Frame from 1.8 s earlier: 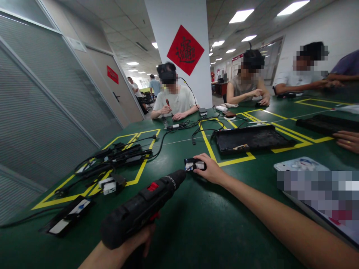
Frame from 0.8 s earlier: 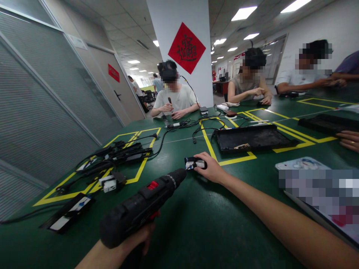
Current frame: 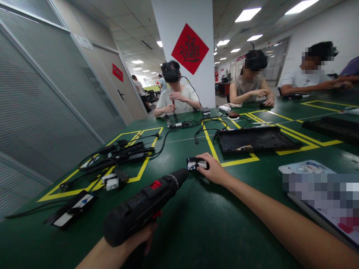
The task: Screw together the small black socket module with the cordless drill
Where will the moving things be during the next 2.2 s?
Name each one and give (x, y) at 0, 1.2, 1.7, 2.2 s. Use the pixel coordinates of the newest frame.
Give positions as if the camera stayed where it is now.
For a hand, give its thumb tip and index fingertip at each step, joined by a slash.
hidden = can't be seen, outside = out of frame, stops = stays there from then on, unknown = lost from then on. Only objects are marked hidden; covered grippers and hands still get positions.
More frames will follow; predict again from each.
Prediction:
left hand: (155, 225)/(159, 223) (154, 223)/(160, 222) (154, 225)/(161, 217) (154, 225)/(155, 235)

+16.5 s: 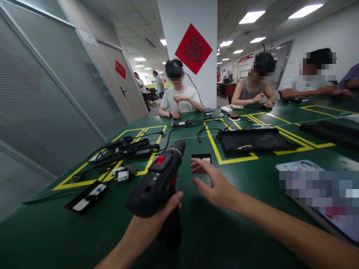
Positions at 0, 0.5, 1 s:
black and red cordless drill: (160, 182) (241, 161) (259, 169)
left hand: (181, 194)/(182, 195) (221, 190)/(226, 166) (204, 168)/(206, 157)
right hand: (197, 179)/(195, 158) (228, 168)/(223, 161) (246, 174)/(240, 178)

